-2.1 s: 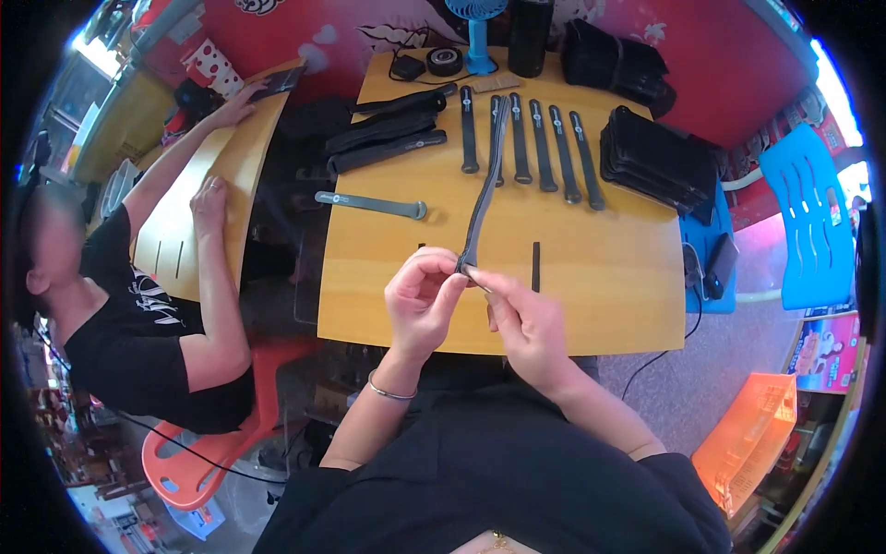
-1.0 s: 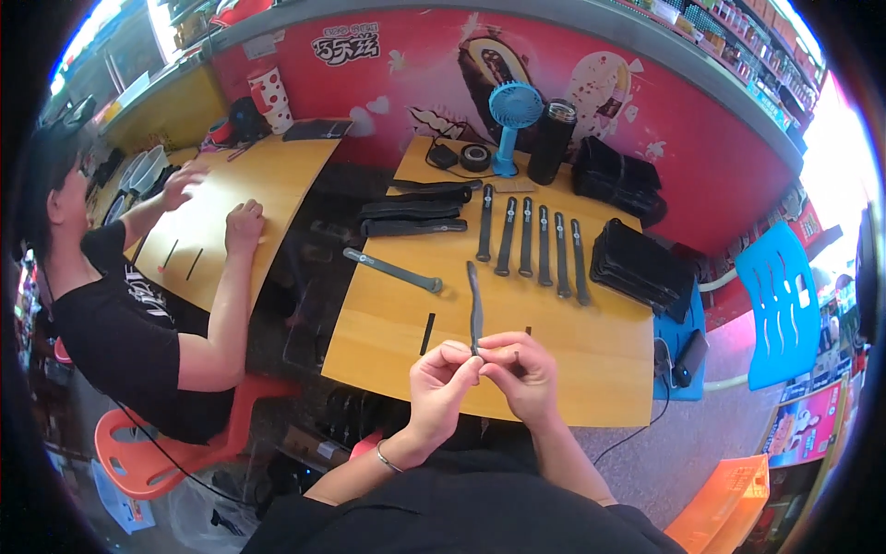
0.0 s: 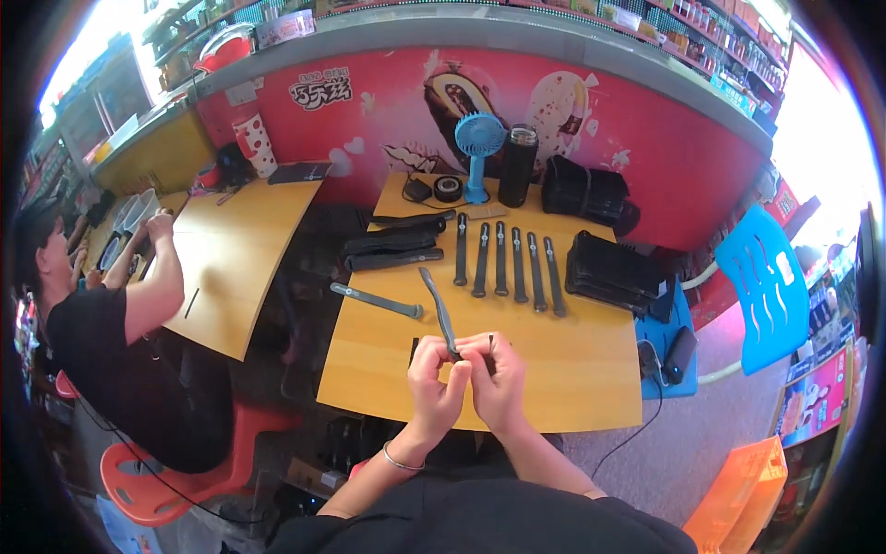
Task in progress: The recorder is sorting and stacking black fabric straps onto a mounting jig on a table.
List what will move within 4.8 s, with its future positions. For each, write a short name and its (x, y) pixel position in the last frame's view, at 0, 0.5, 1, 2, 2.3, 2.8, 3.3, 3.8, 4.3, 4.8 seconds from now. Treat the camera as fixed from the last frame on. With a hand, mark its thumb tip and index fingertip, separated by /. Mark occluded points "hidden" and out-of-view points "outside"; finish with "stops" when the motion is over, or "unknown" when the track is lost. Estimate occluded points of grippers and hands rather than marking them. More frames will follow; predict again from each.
black fabric strap with white logo: (442, 313) (453, 334) (448, 339) (342, 353) (277, 308) (339, 310) (460, 323) (467, 333) stops
black fabric strap with white logo: hidden hidden hidden (679, 280) (507, 277) (369, 341) stops
thin metal pick tool: (490, 345) (508, 348) (502, 366) hidden hidden (386, 382) (494, 331) (483, 357) (472, 381) (477, 379)
left hand: (469, 351)/(461, 355) (468, 374)/(464, 384) (465, 390)/(458, 398) (257, 399)/(282, 421) (229, 401)/(253, 408) (292, 378)/(320, 376) (436, 379)/(445, 391) (452, 376)/(454, 378) (449, 363)/(451, 369) (451, 361)/(451, 369)
right hand: (474, 343)/(471, 345) (485, 350)/(478, 355) (475, 380)/(470, 375) (752, 285)/(744, 268) (580, 254)/(571, 237) (401, 379)/(393, 371) (469, 343)/(476, 326) (489, 352)/(487, 326) (484, 382)/(472, 356) (488, 380)/(471, 358)

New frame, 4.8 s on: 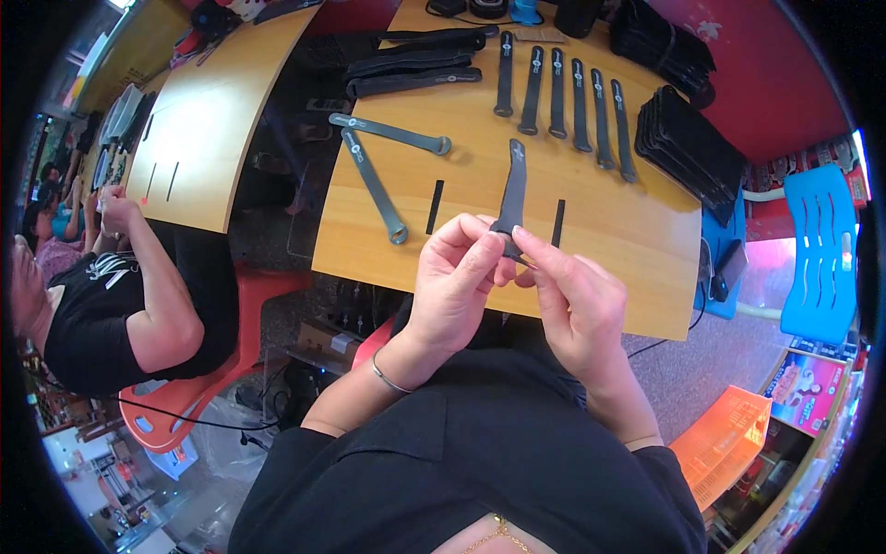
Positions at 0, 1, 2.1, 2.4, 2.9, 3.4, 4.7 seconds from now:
black fabric strap with white logo: (514, 194) (489, 181) (486, 176) (465, 181) (479, 164) (495, 158) (497, 166)
thin metal pick tool: (527, 265) (521, 260) (518, 260) (522, 254) hidden hidden (528, 231)
left hand: (492, 233)/(491, 245) (500, 235)/(496, 242) (498, 237)/(496, 240) (501, 240)/(502, 233) (497, 230)/(502, 222) (495, 221)/(496, 217) (514, 214)/(513, 210)
right hand: (542, 266)/(524, 232) (537, 266)/(517, 230) (524, 266)/(509, 222) (533, 257)/(513, 222) (530, 252)/(511, 215) (539, 254)/(513, 211) (531, 237)/(526, 204)

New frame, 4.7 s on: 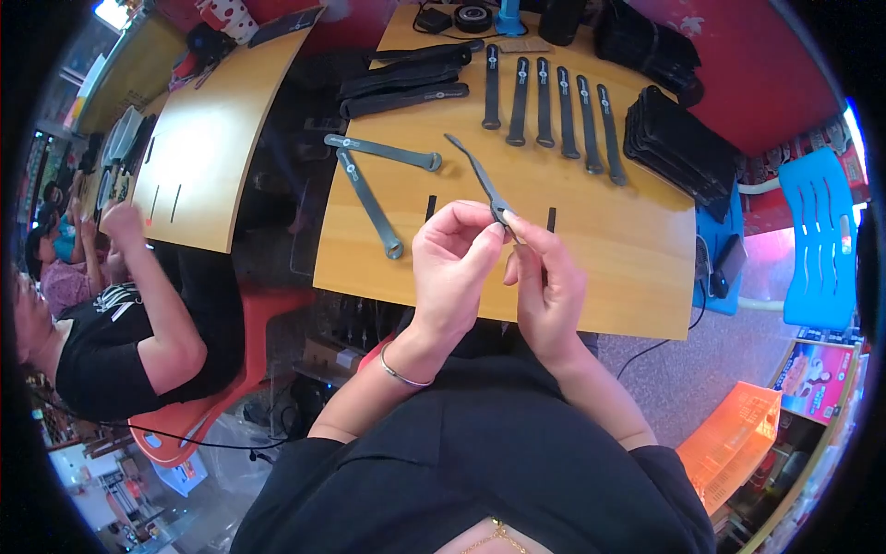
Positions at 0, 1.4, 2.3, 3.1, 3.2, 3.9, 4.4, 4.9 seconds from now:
black fabric strap with white logo: (482, 177) (341, 182) (318, 134) (453, 140) (457, 140) (458, 135) (435, 157) (412, 169)
left hand: (501, 223)/(499, 219) (349, 319)/(335, 323) (326, 231)/(312, 242) (506, 209)/(497, 210) (508, 210)/(499, 214) (490, 209)/(489, 201) (488, 223)/(480, 230) (478, 239)/(469, 252)
right hand: (519, 245)/(511, 213) (384, 114)/(376, 106) (307, 112)/(298, 97) (519, 211)/(535, 168) (517, 218)/(532, 179) (511, 208)/(525, 167) (496, 226)/(508, 198) (486, 249)/(519, 206)

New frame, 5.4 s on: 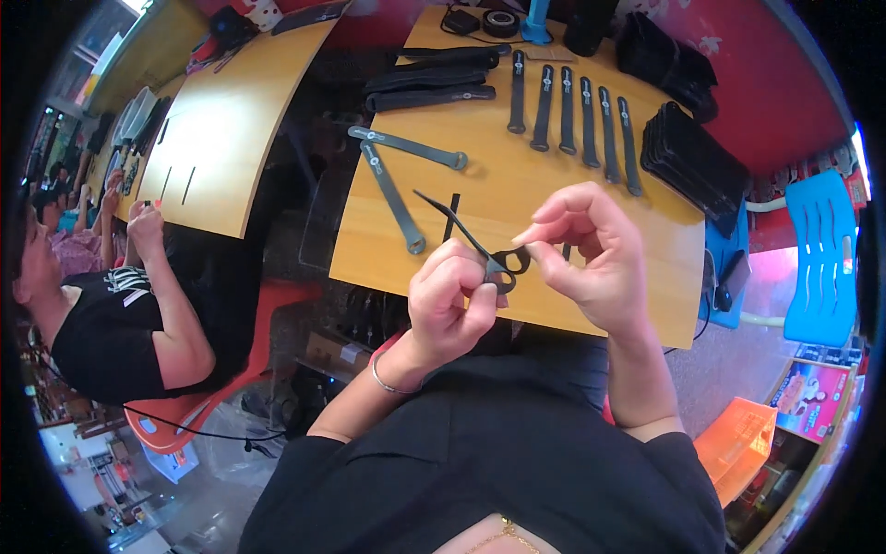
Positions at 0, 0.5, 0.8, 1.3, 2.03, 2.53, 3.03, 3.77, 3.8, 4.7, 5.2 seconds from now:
black fabric strap with white logo: (462, 230) (490, 226) (482, 224) (513, 277) (513, 249) (500, 309) (460, 339) (604, 382) (602, 383) (535, 250) (513, 200)
black fabric strap with white logo: hidden hidden hidden (541, 250) (507, 317) (566, 253) (741, 231) (668, 252) stops
left hand: (495, 275)/(487, 286) (522, 290)/(501, 282) (518, 282)/(497, 285) (494, 321)/(491, 312) (512, 281)/(532, 269) (476, 334)/(480, 356) (439, 354)/(442, 367) (533, 374)/(533, 374) (531, 373)/(531, 373) (470, 244)/(480, 236) (451, 191)/(455, 182)
right hand: (539, 246)/(552, 199) (506, 287)/(504, 259) (521, 269)/(511, 252) (575, 217)/(558, 215) (513, 297)/(500, 279) (617, 205)/(592, 191) (816, 253)/(812, 220) (618, 323)/(614, 272) (622, 331)/(604, 282) (610, 260)/(602, 241) (589, 211)/(586, 206)

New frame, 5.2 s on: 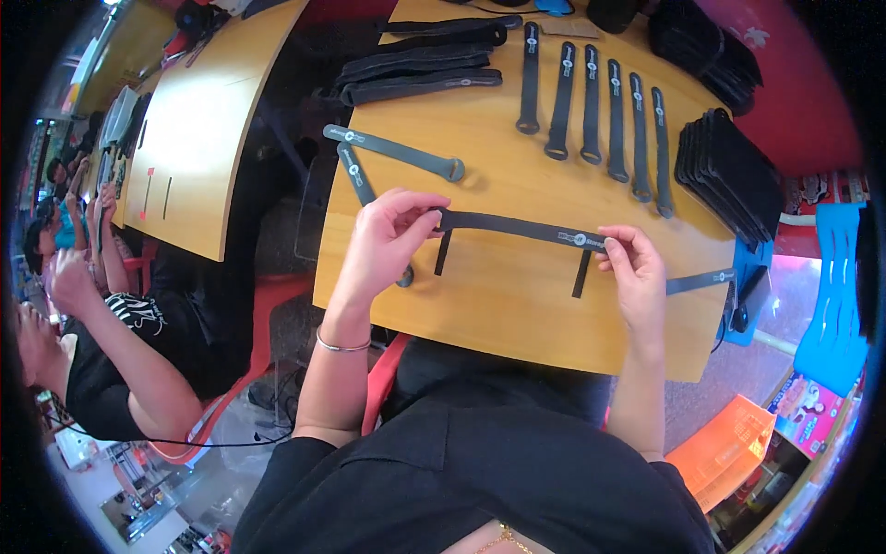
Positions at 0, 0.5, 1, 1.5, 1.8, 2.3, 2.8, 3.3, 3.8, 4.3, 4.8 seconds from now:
left hand: (442, 213)/(447, 199) (443, 205)/(437, 197) (443, 201)/(437, 194) (443, 199)/(436, 193) (444, 199)/(436, 193) (444, 200)/(437, 193) (444, 197)/(444, 191) (533, 291)/(547, 263) (522, 344)/(537, 300) (644, 514)/(698, 511) (606, 527)/(685, 507)
right hand: (610, 236)/(606, 228) (603, 235)/(607, 233) (600, 235)/(606, 235) (599, 235)/(605, 237) (598, 236)/(604, 237) (596, 237)/(605, 238) (602, 236)/(614, 234) (548, 329)/(538, 314) (541, 347)/(533, 332) (532, 344)/(528, 331) (559, 293)/(581, 227)

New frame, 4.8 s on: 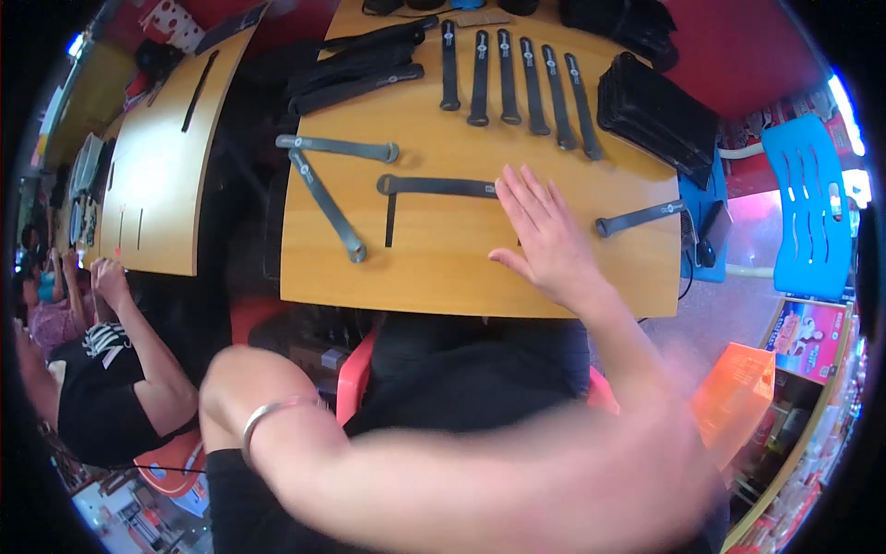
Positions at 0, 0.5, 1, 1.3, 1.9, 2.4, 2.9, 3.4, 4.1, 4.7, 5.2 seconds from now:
black fabric strap with white logo: (327, 205) (327, 205) (327, 205) (337, 203) (330, 224) (329, 240) (410, 244) (476, 208) (471, 196) stops
left hand: (597, 425)/(678, 374) (477, 249)/(451, 178) (392, 216)/(359, 185) (366, 236)/(334, 228) (351, 270)/(324, 257) (335, 289)/(295, 270) (339, 260)/(343, 250) (400, 196)/(402, 181) (395, 189)/(387, 182) stops
right hand: (514, 245)/(523, 179) (503, 244)/(523, 180) (483, 241)/(489, 178) (438, 206)/(435, 167) (352, 152)/(338, 132) (337, 187)/(330, 183) (484, 237)/(471, 229) (562, 215)/(562, 204) (554, 202)/(558, 194) stops

